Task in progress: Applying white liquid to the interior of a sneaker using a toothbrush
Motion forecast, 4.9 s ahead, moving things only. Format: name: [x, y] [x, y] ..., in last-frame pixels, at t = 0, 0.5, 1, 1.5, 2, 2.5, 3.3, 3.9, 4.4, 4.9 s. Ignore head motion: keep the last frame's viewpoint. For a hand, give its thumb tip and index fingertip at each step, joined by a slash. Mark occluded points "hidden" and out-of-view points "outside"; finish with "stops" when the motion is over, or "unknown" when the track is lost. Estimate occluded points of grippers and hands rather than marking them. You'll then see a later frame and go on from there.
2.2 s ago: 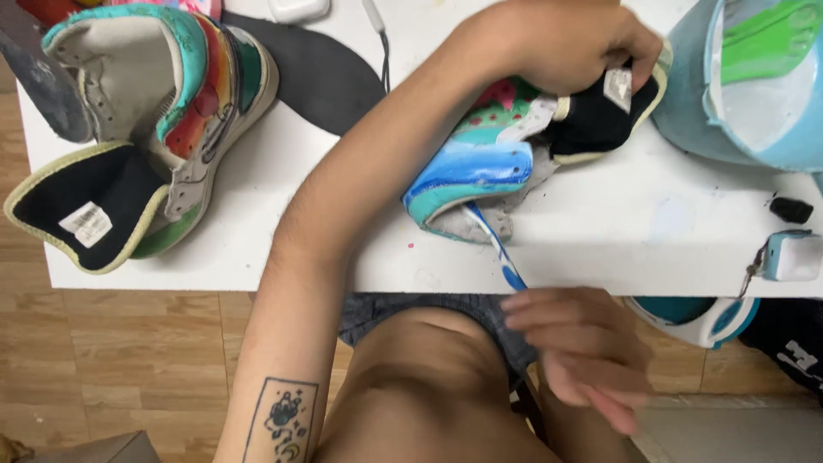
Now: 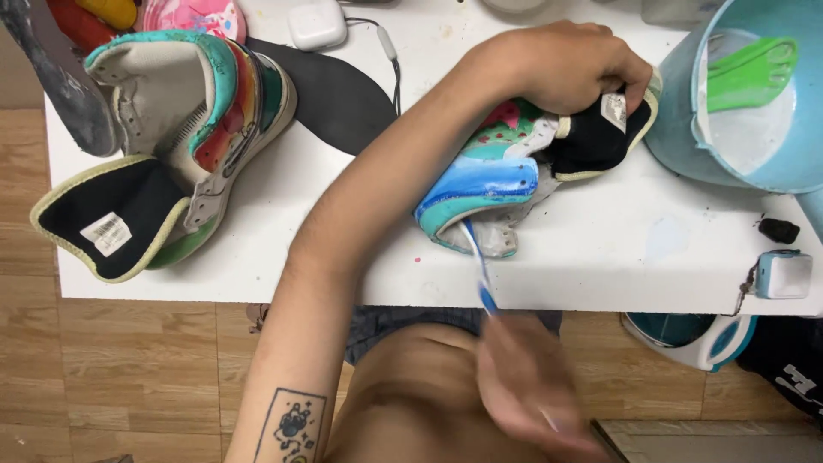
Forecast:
blue and white toothbrush: [490, 304] [492, 323] [480, 311] [480, 285] [497, 290] [492, 285] [526, 313] [518, 278] [519, 243] [534, 232]
right hand: [558, 431]/[500, 374] [584, 457]/[547, 420] [536, 424]/[506, 370] [538, 410]/[511, 380] [604, 443]/[541, 381] [585, 446]/[617, 376] [545, 318]/[542, 377] [605, 373]/[540, 332] [598, 325]/[597, 340] [597, 284]/[584, 292]

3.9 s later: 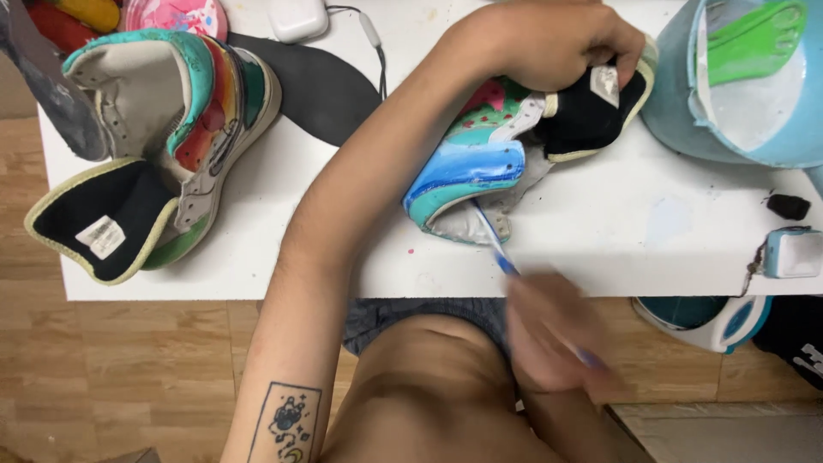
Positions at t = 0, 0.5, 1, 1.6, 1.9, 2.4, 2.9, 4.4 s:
blue and white toothbrush: [508, 268] [510, 232] [524, 221] [559, 240] [562, 239] [541, 219] [557, 221] [539, 241]
right hand: [596, 361]/[532, 322] [592, 313]/[593, 328] [590, 271]/[577, 280] [630, 282]/[593, 302] [645, 280]/[604, 308] [637, 266]/[600, 296] [634, 280]/[585, 304] [611, 296]/[586, 318]

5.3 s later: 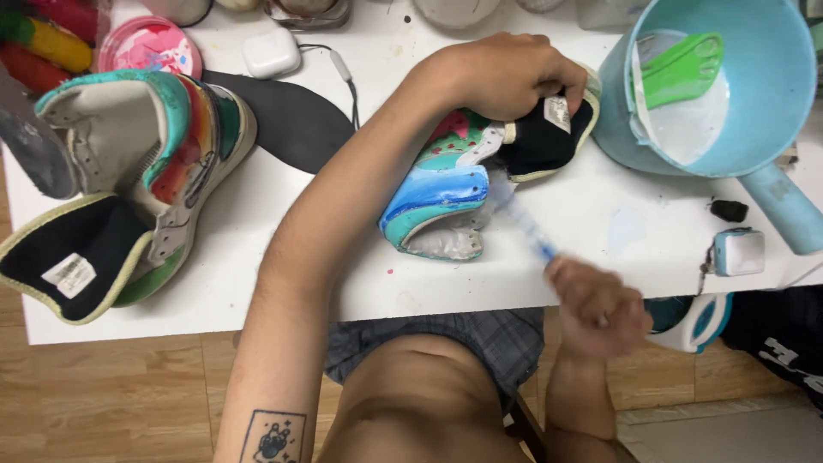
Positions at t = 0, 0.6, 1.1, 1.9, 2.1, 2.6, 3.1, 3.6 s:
blue and white toothbrush: [547, 252] [545, 259] [551, 274] [535, 283] [465, 281] [519, 264] [487, 237] [503, 229]
right hand: [621, 309]/[589, 334] [664, 245]/[625, 297] [655, 253]/[628, 307] [633, 270]/[608, 315] [576, 277]/[571, 294] [633, 270]/[596, 314] [605, 237]/[569, 282] [607, 216]/[579, 265]

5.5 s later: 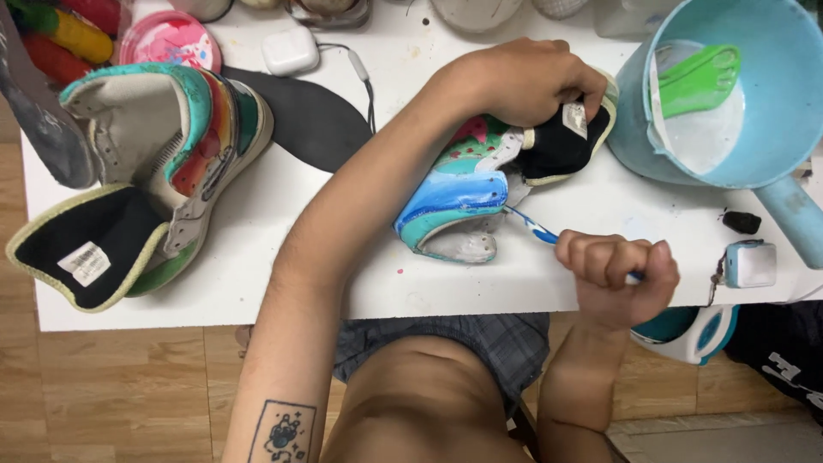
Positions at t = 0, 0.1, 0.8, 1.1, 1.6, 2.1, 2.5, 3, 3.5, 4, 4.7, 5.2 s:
blue and white toothbrush: [545, 235] [510, 234] [508, 236] [524, 261] [505, 275] [496, 283] [498, 304] [491, 291] [463, 271] [489, 283] [475, 265] [473, 269]
right hand: [651, 242]/[613, 284] [619, 243]/[587, 284] [614, 210]/[584, 265] [639, 241]/[603, 305] [597, 280]/[587, 313] [618, 297]/[581, 349] [604, 345]/[565, 361] [516, 320]/[521, 330] [503, 344]/[477, 330] [547, 342]/[554, 358] [526, 307]/[524, 339] [526, 322]/[514, 344]

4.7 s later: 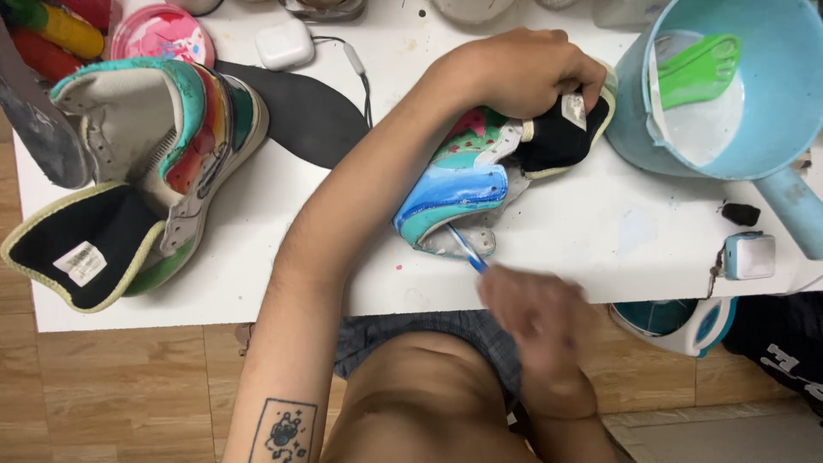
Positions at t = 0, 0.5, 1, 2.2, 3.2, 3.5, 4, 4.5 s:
blue and white toothbrush: [477, 264] [475, 268] [505, 302] [500, 294] [509, 265] [523, 280] [503, 245] [512, 229]
right hand: [529, 305]/[526, 338] [529, 320]/[517, 343] [609, 374]/[546, 370] [594, 371]/[532, 369] [592, 316]/[551, 334] [562, 323]/[543, 322] [554, 311]/[511, 316] [560, 288]/[529, 308]

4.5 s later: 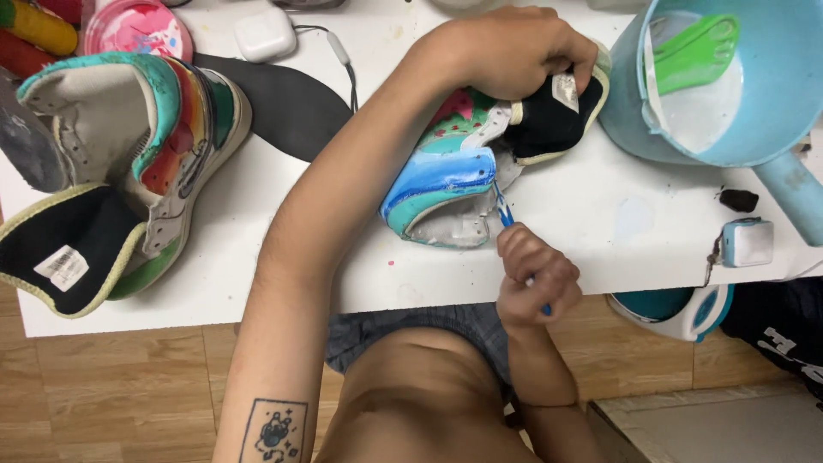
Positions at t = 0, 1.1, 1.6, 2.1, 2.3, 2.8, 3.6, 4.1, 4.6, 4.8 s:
blue and white toothbrush: [507, 220] [505, 210] [523, 242] [523, 242] [516, 206] [503, 215] [546, 204] [515, 215] outside [803, 148]
left hand: [541, 66]/[576, 93] [542, 62]/[576, 92] [536, 62]/[574, 95] [539, 62]/[580, 94] [538, 60]/[579, 94] [529, 59]/[576, 94] [535, 65]/[576, 95] [538, 62]/[576, 93] [521, 60]/[569, 97] [527, 63]/[576, 98]
right hand: [557, 281]/[525, 301] [559, 258]/[518, 285] [536, 297]/[527, 313] [517, 285]/[510, 315] [508, 258]/[505, 287] [563, 263]/[534, 290] [639, 222]/[594, 261] [604, 233]/[567, 268] outside/[797, 334] outside

